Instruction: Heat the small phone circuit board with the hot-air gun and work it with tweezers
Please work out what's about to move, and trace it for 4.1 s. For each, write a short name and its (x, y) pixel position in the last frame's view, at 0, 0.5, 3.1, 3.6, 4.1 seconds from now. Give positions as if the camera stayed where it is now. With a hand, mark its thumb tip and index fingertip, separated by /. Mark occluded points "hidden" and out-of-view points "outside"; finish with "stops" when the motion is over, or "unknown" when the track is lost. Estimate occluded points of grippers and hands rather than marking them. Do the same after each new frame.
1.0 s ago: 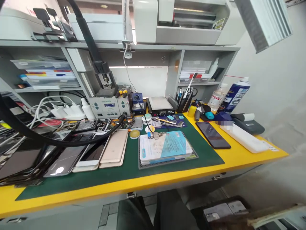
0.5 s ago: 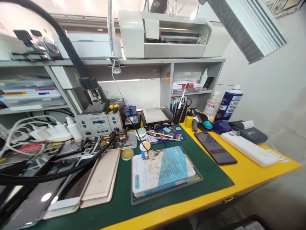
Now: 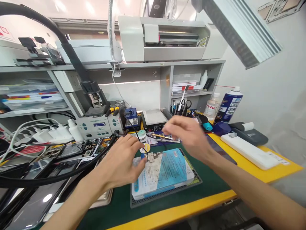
small phone circuit board: (157, 155) (157, 151) (159, 151) (161, 142) (161, 143)
blue and silver connector: (143, 157) (142, 157) hidden (135, 152) hidden
right hand: (158, 130)/(161, 135) (159, 137)/(158, 142) (168, 140)/(164, 142) (167, 137)/(165, 138) (161, 141)/(165, 143)

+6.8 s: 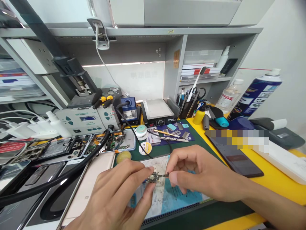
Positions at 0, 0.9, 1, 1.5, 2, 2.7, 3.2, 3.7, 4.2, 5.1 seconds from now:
small phone circuit board: (155, 177) (154, 177) (154, 177) (153, 178) (153, 178) (153, 177) (153, 176) (152, 171) (153, 171) (154, 172)
right hand: (166, 189)/(171, 181) (162, 175)/(164, 175) (162, 175)/(164, 175) (164, 178)/(164, 178) (164, 178)/(165, 177) (163, 177)/(164, 175) (162, 174)/(163, 174) (161, 171)/(163, 173) (162, 172)/(164, 172) (163, 172)/(164, 170)

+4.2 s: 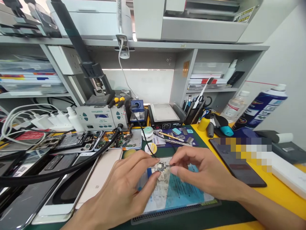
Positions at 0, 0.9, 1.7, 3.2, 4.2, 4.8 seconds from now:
small phone circuit board: (162, 167) (163, 168) (166, 150) (167, 149) (162, 160) (163, 161)
left hand: (154, 173)/(160, 163) (153, 175)/(161, 165) (147, 162)/(151, 157) unknown
right hand: (170, 168)/(171, 169) (171, 167)/(172, 167) (173, 154)/(177, 155) (172, 149)/(176, 153) (170, 162)/(171, 158) (171, 164)/(173, 161)

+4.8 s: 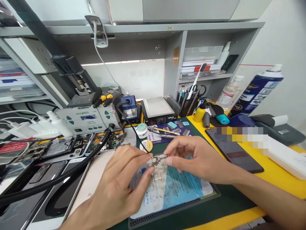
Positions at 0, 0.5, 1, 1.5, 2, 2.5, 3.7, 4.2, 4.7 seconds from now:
small phone circuit board: (157, 160) (156, 162) (157, 163) (158, 164) (164, 169) (166, 171) stops
metal tweezers: (167, 135) (167, 135) (167, 135) (167, 135) (167, 135) (167, 135) (167, 135) (171, 143) (145, 152)
left hand: (147, 167)/(152, 160) (147, 169)/(154, 162) (148, 170)/(154, 162) (149, 170)/(155, 162) (149, 177)/(154, 164) (143, 176)/(146, 173) (120, 141)/(118, 143) (108, 141)/(110, 140) (101, 140)/(104, 139)
right hand: (164, 165)/(167, 160) (164, 164)/(167, 161) (165, 162)/(167, 161) (165, 162)/(167, 160) (174, 168)/(174, 169) (174, 170)/(174, 172) (180, 135)/(181, 137) (178, 139)/(182, 140) (162, 140)/(168, 141)

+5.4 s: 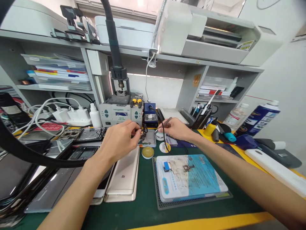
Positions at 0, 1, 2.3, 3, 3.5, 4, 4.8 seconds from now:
metal tweezers: (164, 124) (159, 124) (184, 122) (219, 154) (216, 155) stops
left hand: (138, 130)/(138, 131) (137, 129)/(137, 130) (138, 130)/(137, 131) (173, 158)/(175, 155) (178, 168)/(188, 169) (176, 175)/(189, 173) (183, 177)/(188, 174)
right hand: (156, 129)/(159, 131) (153, 131)/(155, 132) (176, 128)/(177, 131) (213, 160)/(211, 159) (209, 163)/(207, 158) (208, 164)/(206, 159) (208, 167)/(206, 160)

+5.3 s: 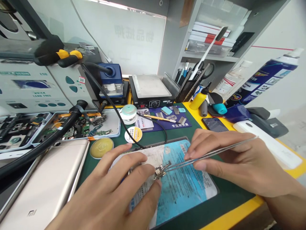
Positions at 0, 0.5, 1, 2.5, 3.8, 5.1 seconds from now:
metal tweezers: (210, 154) (202, 135) (209, 151) (206, 152) (210, 161) (208, 159)
left hand: (143, 200)/(158, 187) (150, 195)/(158, 187) (149, 190)/(156, 186) (149, 190)/(156, 187) (152, 191)/(158, 187) (153, 192)/(156, 188)
right hand: (195, 169)/(192, 163) (197, 141)/(192, 147) (187, 165)/(186, 165) (184, 167)/(180, 168) (184, 175)/(179, 174) (183, 174)/(178, 171)

